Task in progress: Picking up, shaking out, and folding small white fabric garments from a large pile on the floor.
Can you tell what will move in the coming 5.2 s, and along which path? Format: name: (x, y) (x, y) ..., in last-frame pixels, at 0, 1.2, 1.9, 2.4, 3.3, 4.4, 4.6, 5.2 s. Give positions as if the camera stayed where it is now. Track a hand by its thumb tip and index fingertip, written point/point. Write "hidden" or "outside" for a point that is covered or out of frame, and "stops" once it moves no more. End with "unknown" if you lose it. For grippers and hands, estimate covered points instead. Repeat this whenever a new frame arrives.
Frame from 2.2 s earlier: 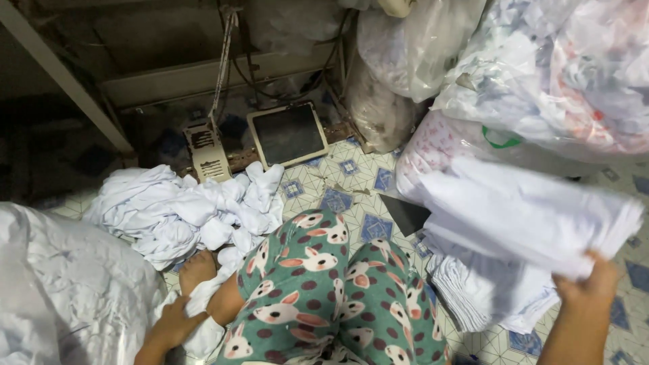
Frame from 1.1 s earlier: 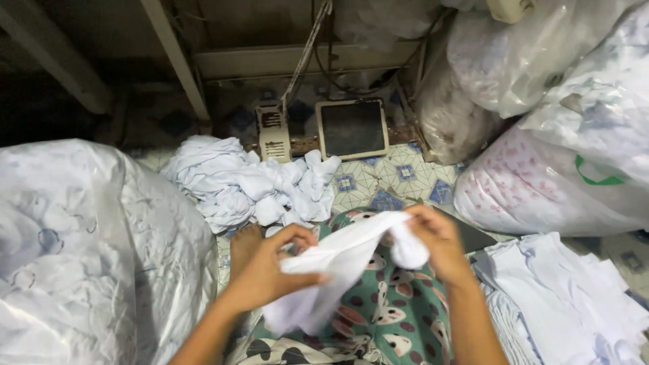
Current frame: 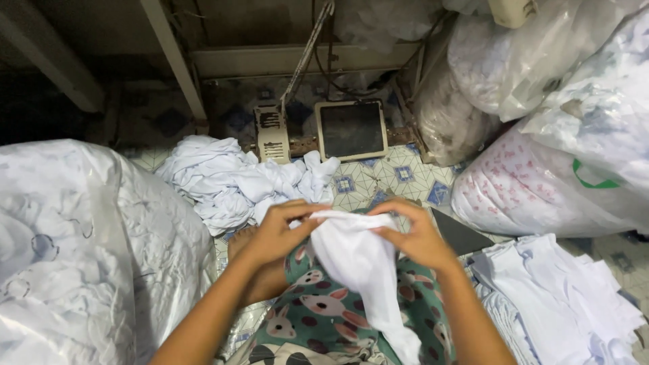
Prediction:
small white pants: (360, 262) (430, 258) (378, 229) (362, 238) stops
small white pants: hidden hidden (328, 176) (318, 176) (329, 161) (379, 223) (404, 208) (392, 192)
left hand: (323, 225)/(331, 210) (361, 203)/(348, 197) (324, 257)/(329, 255) (310, 189)/(307, 183) (347, 141)/(343, 143) (319, 193)/(307, 182) (362, 166)/(345, 154) (337, 221)/(342, 217)
right hand: (374, 231)/(372, 217) (548, 264)/(554, 262) (407, 291)/(407, 283) (441, 282)/(434, 273) (448, 248)/(438, 245) (498, 243)/(508, 229) (503, 213)/(507, 206) (434, 268)/(432, 255)

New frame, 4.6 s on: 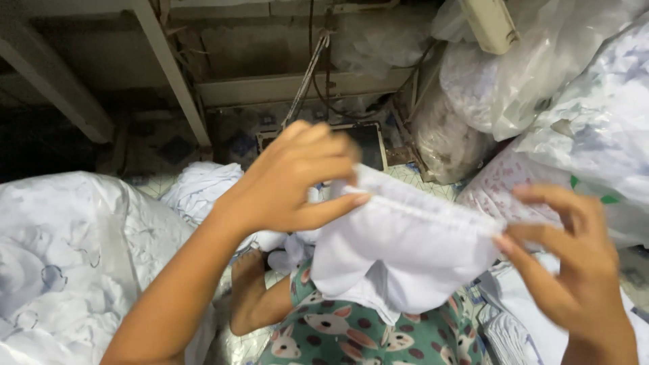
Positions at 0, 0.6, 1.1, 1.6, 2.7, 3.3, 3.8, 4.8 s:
small white pants: (401, 243) (392, 223) (366, 239) stops
small white pants: hidden hidden hidden (248, 218) (384, 285) (394, 263) hidden (447, 262)
left hand: (360, 201)/(343, 190) (341, 251)/(345, 246) (295, 264)/(294, 249) (247, 238)/(230, 222) (352, 311)/(337, 269) (364, 231)/(397, 161) (346, 237)/(347, 235) (320, 248)/(304, 248)
right hand: (503, 242)/(506, 235) (440, 296)/(437, 283) (400, 331)/(400, 323) (419, 322)/(417, 316) (399, 280)/(391, 255) (404, 226)/(405, 204) (498, 275)/(498, 268) (548, 243)/(555, 235)

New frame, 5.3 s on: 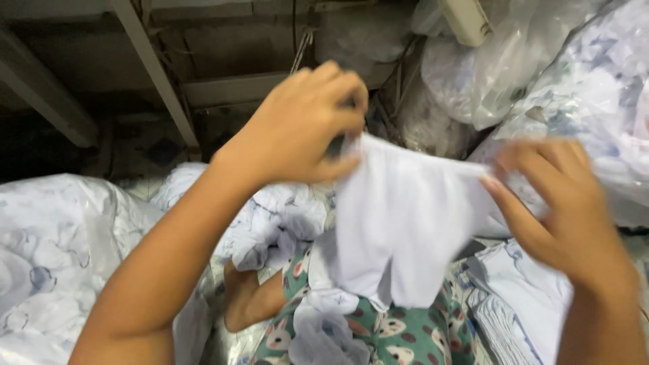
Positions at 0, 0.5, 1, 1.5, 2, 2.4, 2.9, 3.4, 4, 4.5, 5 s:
small white pants: (406, 218) (353, 195) (347, 242) (347, 242) (347, 242) (347, 242) (347, 242) (347, 242) hidden hidden hidden
small white pants: (327, 333) (327, 333) (323, 324) (332, 358) outside (400, 295) (392, 194) (341, 226) stops
small white pants: hidden hidden hidden hidden hidden hidden hidden (251, 229) (251, 229) (259, 216) (332, 255)
left hand: (356, 148)/(345, 141) (318, 244)/(321, 242) (324, 298)/(318, 274) (339, 337)/(342, 321) (400, 345)/(418, 295) (319, 235)/(274, 236) (352, 118)/(348, 103) (309, 274)/(315, 266) (278, 246)/(264, 229) (256, 212)/(252, 200) (275, 254)/(268, 244)
right hand: (495, 183)/(502, 169) (411, 263)/(406, 259) (372, 323)/(375, 312) (397, 325)/(392, 313) (460, 310)/(462, 315) (602, 298)/(593, 287) (494, 109)/(509, 99) (390, 291)/(385, 270) (393, 298)/(395, 282) (399, 261)/(395, 252) (394, 232)/(383, 232)

